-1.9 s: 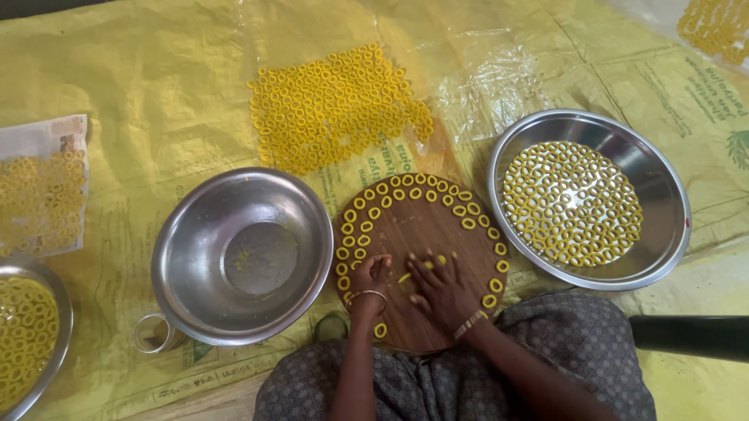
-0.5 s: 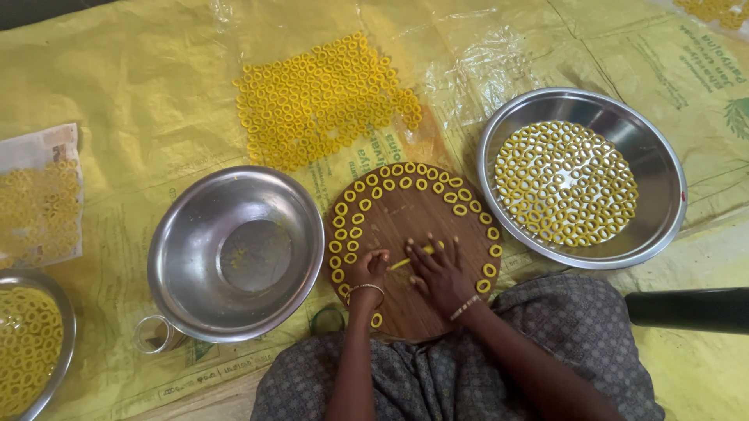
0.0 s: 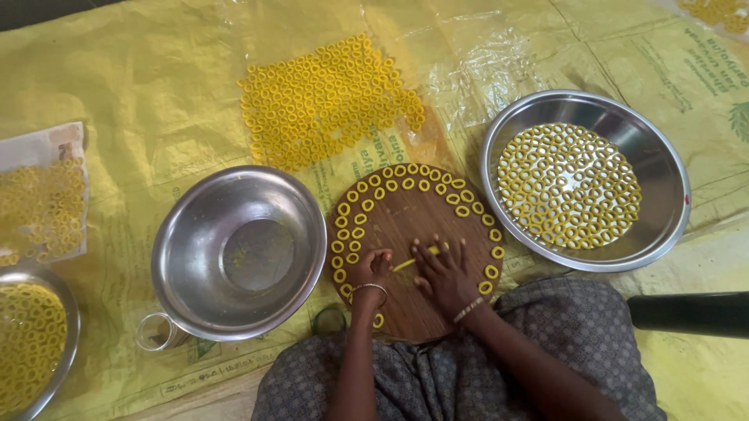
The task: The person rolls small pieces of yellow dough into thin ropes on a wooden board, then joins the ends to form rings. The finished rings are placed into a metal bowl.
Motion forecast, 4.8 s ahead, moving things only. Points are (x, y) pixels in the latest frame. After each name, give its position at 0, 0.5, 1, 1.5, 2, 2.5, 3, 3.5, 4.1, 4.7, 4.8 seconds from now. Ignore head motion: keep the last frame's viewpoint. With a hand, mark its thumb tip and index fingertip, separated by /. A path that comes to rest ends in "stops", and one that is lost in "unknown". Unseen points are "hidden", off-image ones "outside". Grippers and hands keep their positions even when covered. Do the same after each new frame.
right hand: (416, 279)/(414, 247) (421, 289)/(419, 257) (434, 287)/(426, 259) (402, 286)/(401, 253) (403, 302)/(404, 274) (395, 308)/(395, 273) (412, 291)/(410, 262) (419, 266)/(416, 235) (424, 268)/(421, 236) (431, 283)/(431, 250) (433, 284)/(433, 252)

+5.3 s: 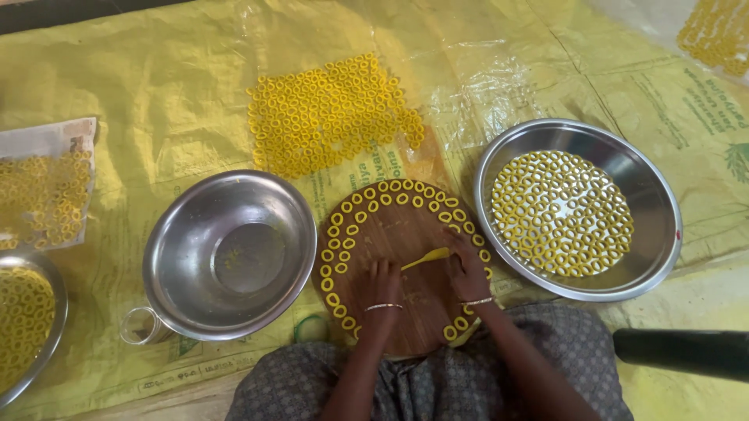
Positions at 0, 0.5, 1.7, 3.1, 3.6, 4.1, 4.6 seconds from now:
yellow dough rope: (428, 257) (429, 252) (429, 251) (419, 258) (430, 254) (405, 264) (419, 262)
yellow dough ring: hidden hidden (407, 273) (384, 269) (379, 272) (384, 263) (413, 254)
left hand: (403, 278)/(396, 269) (406, 269)/(404, 270) (404, 263)/(403, 263) (384, 261)/(380, 260) (378, 264)/(382, 264) (385, 255)/(384, 257) (412, 249)/(407, 247)
right hand: (455, 259)/(446, 237) (416, 285)/(420, 272) (420, 270)/(415, 264) (413, 265)/(410, 258) (425, 264)/(424, 247) (407, 277)/(403, 260) (422, 251)/(418, 245)

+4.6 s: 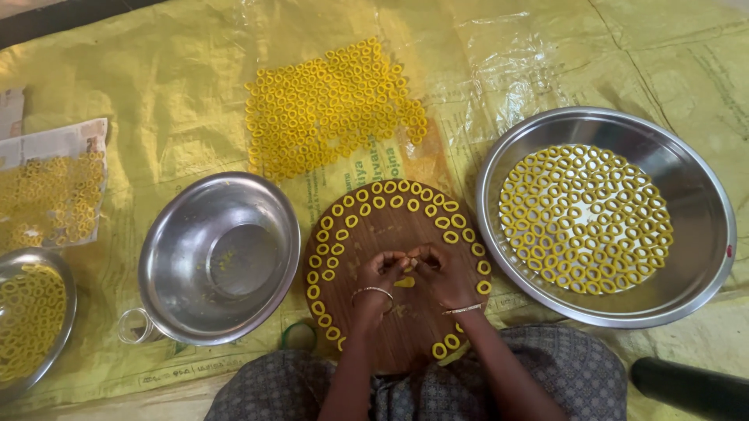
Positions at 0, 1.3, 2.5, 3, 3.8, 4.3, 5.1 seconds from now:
yellow dough rope: (405, 283) (405, 283) (378, 290) (362, 289) (363, 288) (382, 286) (370, 282)
yellow dough ring: (411, 263) (460, 252) (475, 257) stops
left hand: (406, 259)/(405, 256) (463, 248)/(459, 251) (359, 297)/(361, 290) (370, 295)/(368, 285) (370, 295)/(369, 290) (366, 297)/(367, 291) (362, 302)/(367, 292)
right hand: (414, 263)/(412, 256) (490, 224)/(487, 214) (388, 296)/(387, 276) (368, 299)/(363, 266) (369, 300)/(364, 267) (376, 325)/(370, 290) (369, 299)/(363, 267)

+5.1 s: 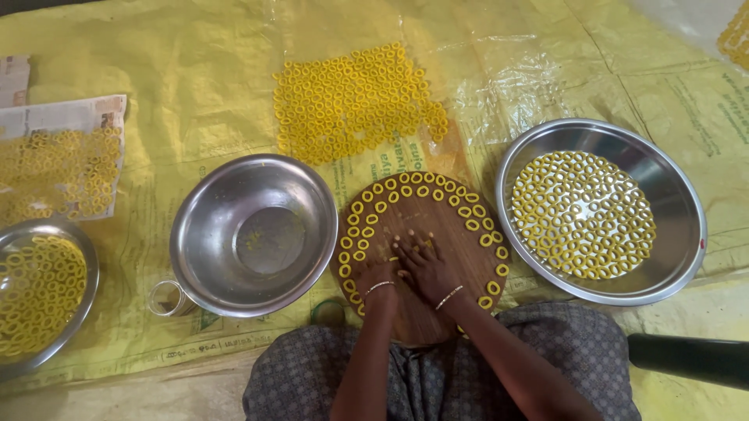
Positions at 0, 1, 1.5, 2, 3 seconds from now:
yellow dough rope: (410, 254) (425, 264) (421, 255) (420, 254) (425, 252)
right hand: (400, 273)/(396, 243) (418, 298)/(418, 265) (420, 277)/(421, 247) (421, 264)/(422, 235) (427, 259)/(430, 230)

